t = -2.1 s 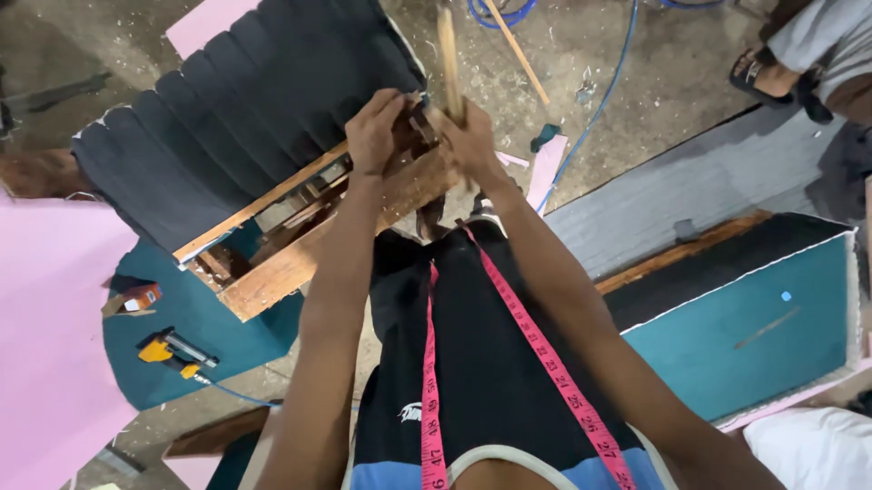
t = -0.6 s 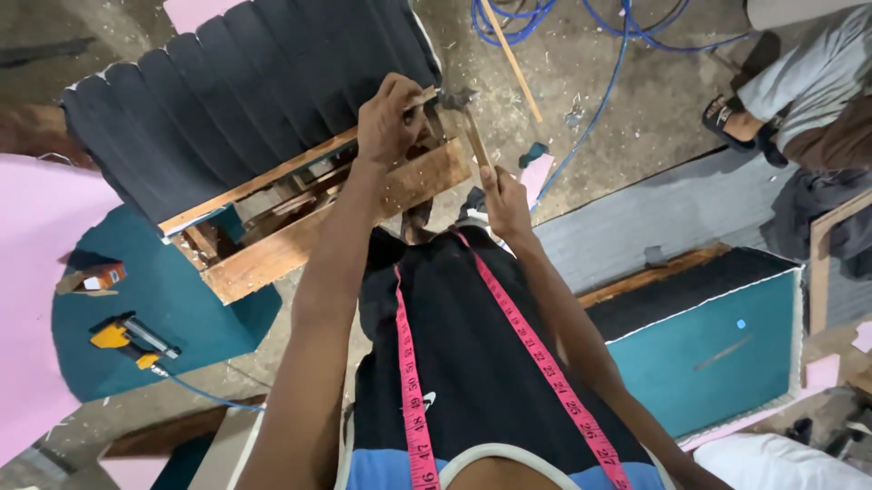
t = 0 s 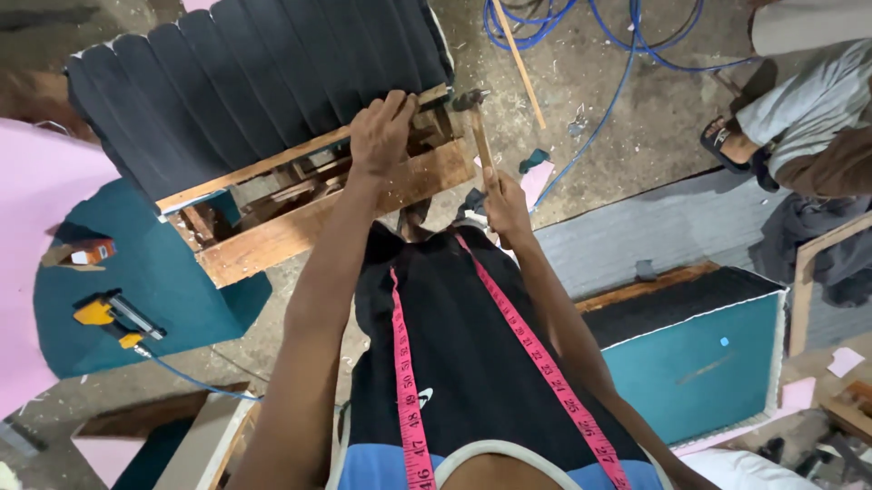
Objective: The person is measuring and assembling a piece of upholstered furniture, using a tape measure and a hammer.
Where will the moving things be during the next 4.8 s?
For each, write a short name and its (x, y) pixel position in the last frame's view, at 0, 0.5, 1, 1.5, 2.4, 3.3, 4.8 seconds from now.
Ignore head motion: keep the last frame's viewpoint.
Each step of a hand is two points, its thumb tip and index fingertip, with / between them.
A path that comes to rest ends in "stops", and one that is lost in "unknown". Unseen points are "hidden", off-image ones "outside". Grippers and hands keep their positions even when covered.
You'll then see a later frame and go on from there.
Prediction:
wooden-handled claw hammer: (480, 136) (456, 88) (365, 55) (373, 53) stops
pink tape measure: (529, 340) (529, 340) (529, 340) (526, 338) (489, 306) (498, 297) (503, 275)
right hand: (490, 171)/(486, 195) (468, 129)/(482, 123) (415, 86)/(415, 59) (434, 253)/(446, 238) (466, 175)/(453, 188) (436, 127)/(445, 126) (439, 126)/(445, 111)

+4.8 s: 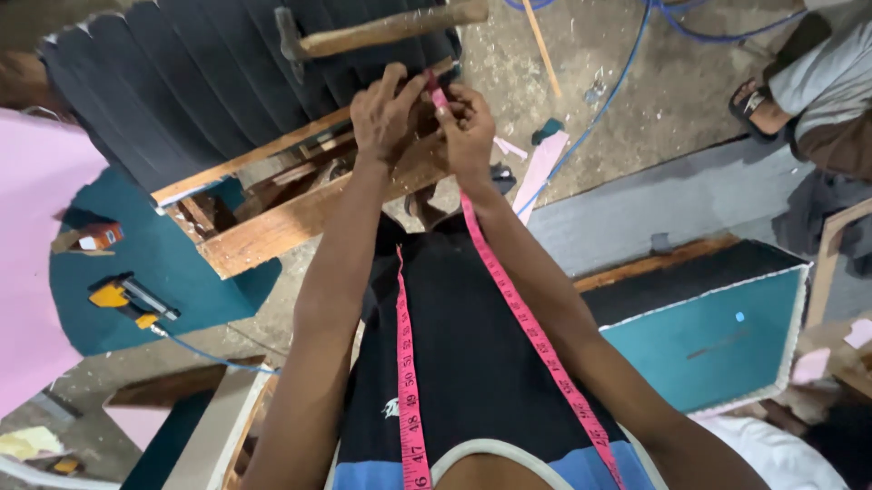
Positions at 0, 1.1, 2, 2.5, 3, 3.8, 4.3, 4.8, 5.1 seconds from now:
pink tape measure: (507, 289) (515, 284) (514, 279) (514, 269) stops
right hand: (442, 108)/(448, 92) (466, 186)/(459, 189) (462, 189)/(456, 192) (460, 188)/(455, 191) (463, 186)/(457, 190) stops

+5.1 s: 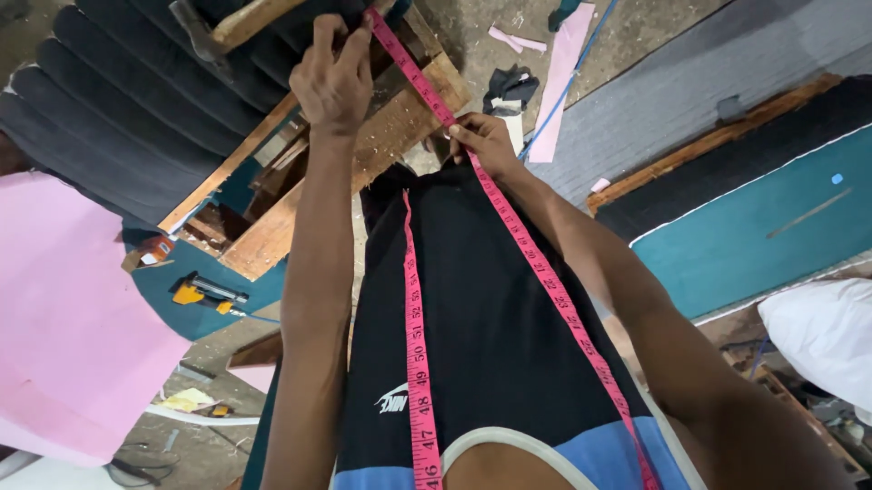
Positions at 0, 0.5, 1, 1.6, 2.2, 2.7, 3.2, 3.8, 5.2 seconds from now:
wooden-handled claw hammer: (253, 16) (253, 16) (253, 16) (253, 16) (253, 16) (253, 16) (338, 29) (429, 42) (451, 34)
pink tape measure: (512, 225) (513, 228) (514, 221) (514, 229) (513, 228) (504, 204) (499, 194) (497, 208) (511, 200)
left hand: (363, 30)/(363, 33) (367, 25)/(362, 37) (363, 27)/(360, 31) (363, 28)/(364, 37) (367, 25)/(364, 40) (361, 32)/(360, 40) (347, 39)/(359, 18) (343, 41)/(354, 12) (358, 27)/(366, 5)
right hand: (454, 126)/(451, 133) (453, 127)/(448, 133) (453, 127)/(449, 132) (454, 129)/(449, 135) (456, 128)/(452, 136) (447, 48)/(451, 25) unknown

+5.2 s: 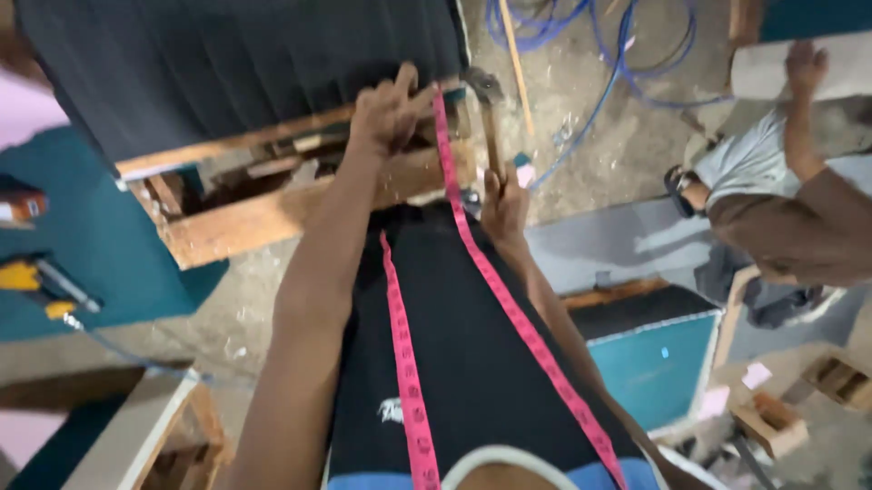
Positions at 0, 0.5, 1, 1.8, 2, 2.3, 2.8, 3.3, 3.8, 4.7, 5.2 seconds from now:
wooden-handled claw hammer: (489, 133) (476, 134) (470, 130) (470, 128) (467, 123) (512, 171) (500, 250) (580, 271) (669, 247) hidden hidden
pink tape measure: (488, 272) (485, 273) (484, 277) (481, 287) (484, 285) (476, 292) (439, 314) (420, 289) (437, 294) (450, 279) (451, 291)
left hand: (420, 98)/(434, 87) (416, 112)/(431, 88) (415, 101)/(434, 86) (417, 105)/(432, 88) (414, 101)/(430, 87) (423, 99)/(434, 91) (435, 96)/(436, 91) (453, 98)/(455, 90) (453, 100)/(456, 88) (453, 95)/(452, 85) (446, 103)/(445, 93)
right hand: (485, 163)/(489, 165) (482, 166)/(487, 169) (482, 168)/(489, 170) (474, 166)/(481, 173) (478, 165)/(483, 173) (507, 206)/(493, 225) (496, 285)/(480, 300) (553, 282)/(540, 287) (599, 266)/(594, 268) (500, 268)/(491, 273) (452, 278)/(451, 282)

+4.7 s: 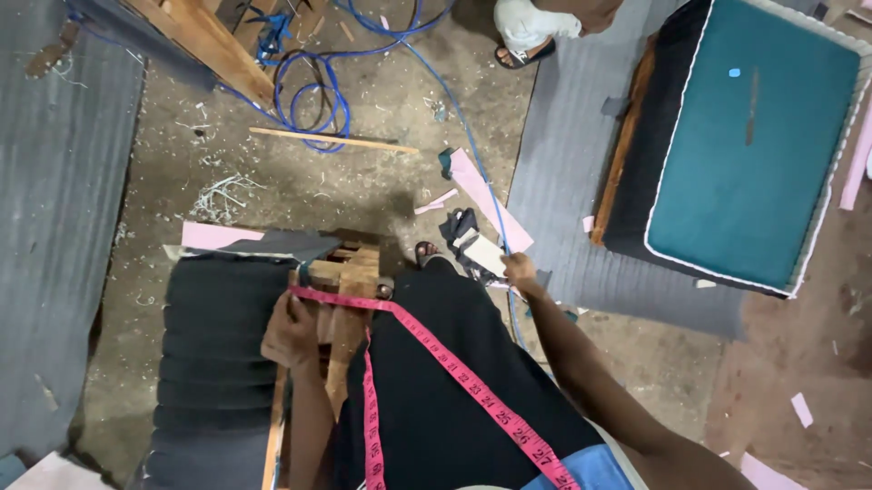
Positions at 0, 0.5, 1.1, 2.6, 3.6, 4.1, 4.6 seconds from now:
pink tape measure: (436, 348) (452, 348) (453, 348) (451, 357) (443, 366) (280, 358) hidden
left hand: (293, 294)/(286, 291) (294, 303)/(289, 299) (303, 303)/(294, 299) (302, 307)/(292, 301) (305, 309)/(294, 301) (383, 337)/(388, 316) unknown
right hand: (499, 257)/(503, 264) (493, 297)/(500, 297) (493, 299)/(498, 297) (490, 299)/(492, 297) (487, 297)/(490, 295) (488, 329)/(486, 332) (452, 445)/(451, 447)

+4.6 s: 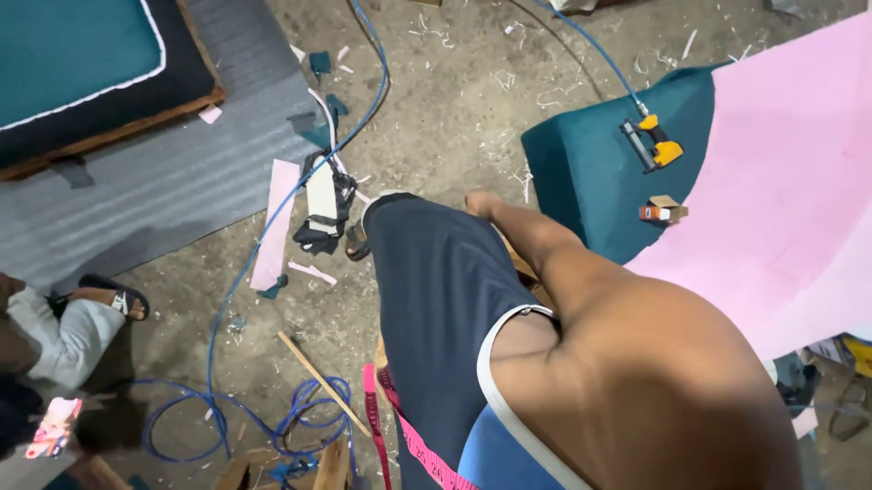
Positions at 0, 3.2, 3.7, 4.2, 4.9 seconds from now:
right hand: (459, 214)/(467, 203) outside outside outside (373, 111)/(345, 120)

